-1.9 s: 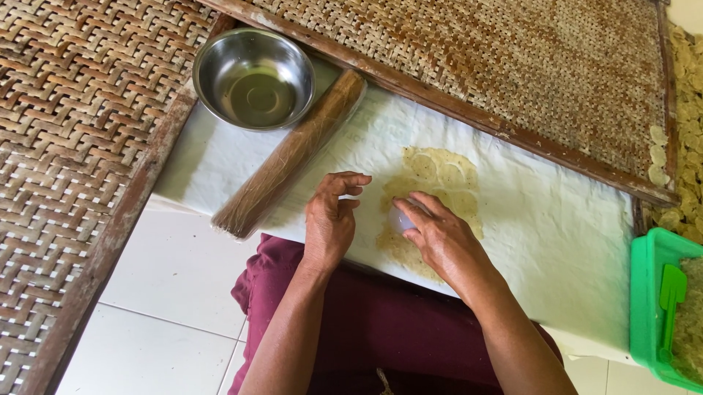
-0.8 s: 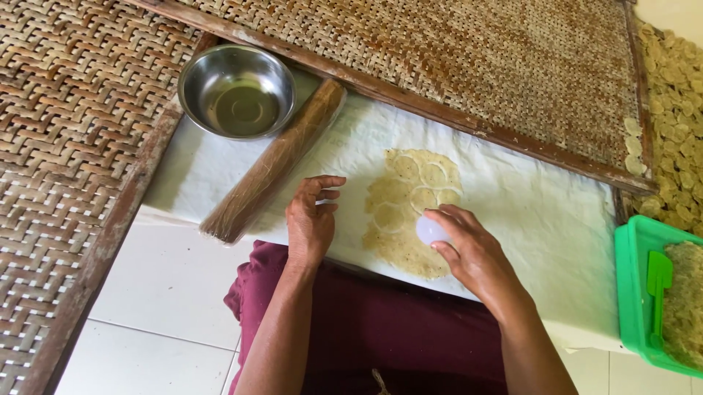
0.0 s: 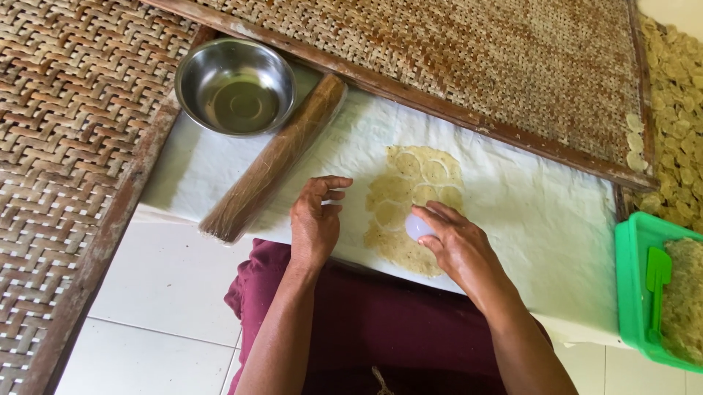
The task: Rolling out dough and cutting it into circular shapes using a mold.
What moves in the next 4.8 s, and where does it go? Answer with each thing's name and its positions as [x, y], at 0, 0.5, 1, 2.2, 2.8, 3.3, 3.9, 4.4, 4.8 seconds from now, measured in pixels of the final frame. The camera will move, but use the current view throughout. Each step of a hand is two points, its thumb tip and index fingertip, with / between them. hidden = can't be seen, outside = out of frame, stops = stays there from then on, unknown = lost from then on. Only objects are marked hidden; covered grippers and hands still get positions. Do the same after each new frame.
small round translucent plastic mold: [420, 226] [420, 225] [480, 227] [446, 224] [449, 225] [452, 253] [439, 252] stops
right hand: [419, 239]/[413, 208] [419, 238]/[414, 204] [477, 242]/[479, 206] [445, 238]/[440, 205] [447, 239]/[444, 205] [453, 269]/[449, 233] [438, 267]/[433, 235] stops

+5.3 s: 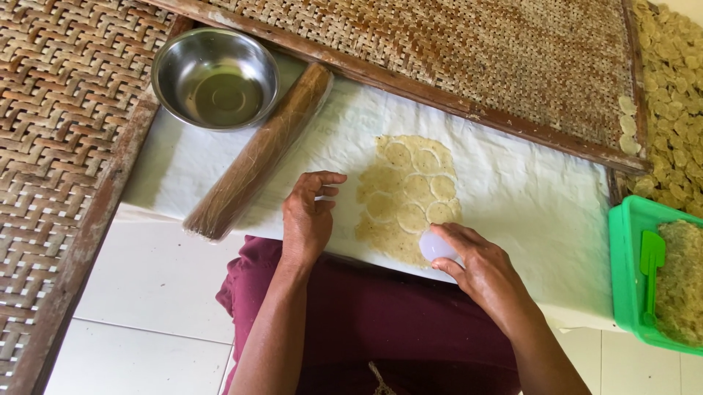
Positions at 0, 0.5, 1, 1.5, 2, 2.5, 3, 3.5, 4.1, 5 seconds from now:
small round translucent plastic mold: [435, 246] [436, 238] [385, 242] [384, 238] [387, 241] [392, 245] [517, 222] [517, 215] stops
left hand: [318, 205]/[339, 182] [316, 209]/[338, 183] [320, 209]/[339, 180] [323, 206]/[341, 182] [324, 207]/[343, 181] [322, 208]/[341, 182] [321, 191]/[328, 175] [359, 126]/[363, 119] [384, 115]/[383, 76] [382, 122]/[379, 124]
right hand: [432, 264]/[433, 226] [439, 257]/[436, 220] [388, 258]/[383, 219] [385, 254]/[384, 218] [387, 256]/[385, 220] [392, 261]/[384, 220] [513, 230]/[521, 194] [463, 164]/[458, 158] [396, 86]/[371, 74] [370, 145]/[376, 110]

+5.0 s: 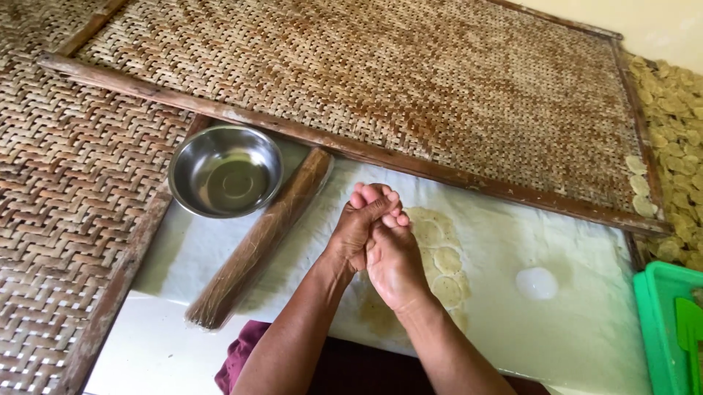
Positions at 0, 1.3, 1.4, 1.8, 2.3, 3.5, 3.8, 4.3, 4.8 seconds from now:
larger lump of dough scraps: hidden [418, 212] [434, 204] [453, 212] hidden [474, 246] stops
left hand: [392, 196]/[390, 196] [373, 210]/[372, 204] [373, 212]/[377, 196] [362, 215]/[379, 205] [357, 213]/[376, 199] [370, 216]/[366, 210] [371, 219]/[359, 214] [364, 229]/[364, 229] [369, 219]/[363, 216]
right hand: [379, 223]/[383, 190] [418, 199]/[420, 197] [433, 194]/[433, 191] [481, 204]/[468, 201] [469, 225]/[447, 220] [494, 255]/[499, 248] [486, 251]/[493, 253] [491, 247]/[492, 238] [490, 246]/[487, 233]

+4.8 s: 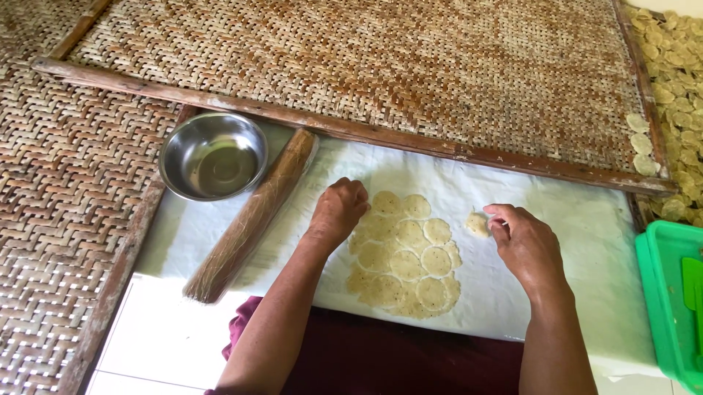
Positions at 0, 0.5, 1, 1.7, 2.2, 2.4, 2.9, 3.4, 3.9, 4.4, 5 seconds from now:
smaller lump of dough scraps: hidden hidden hidden hidden [359, 249] [353, 252] [344, 243] [340, 232] stops
left hand: [366, 205]/[361, 202] [353, 211]/[358, 201] [365, 208]/[369, 202] [356, 228]/[349, 229] [356, 246]/[358, 239] [351, 251]/[351, 248] [346, 238]/[340, 229] [320, 222]/[343, 206] [326, 214]/[341, 203] [331, 210]/[342, 203] [332, 212]/[344, 202]
right hand: [491, 224]/[488, 210] [493, 228]/[488, 213] [493, 229]/[489, 213] [492, 233]/[489, 219] [492, 234]/[489, 220] [493, 234]/[489, 220] [476, 225]/[485, 216] [423, 233]/[392, 222] [427, 232]/[400, 220] [424, 228]/[404, 218] [407, 227]/[405, 214]

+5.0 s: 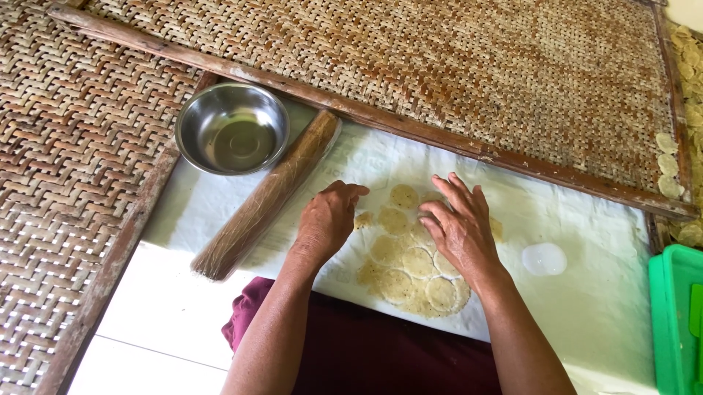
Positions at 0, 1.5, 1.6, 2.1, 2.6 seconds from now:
left hand: [351, 199]/[363, 190] [331, 197]/[350, 185] [332, 197]/[350, 185] [338, 197]/[353, 185] [348, 194]/[358, 185]
right hand: [424, 223]/[423, 210] [470, 238]/[443, 227] [470, 236]/[448, 228] [505, 231]/[505, 228] [518, 225]/[513, 214]

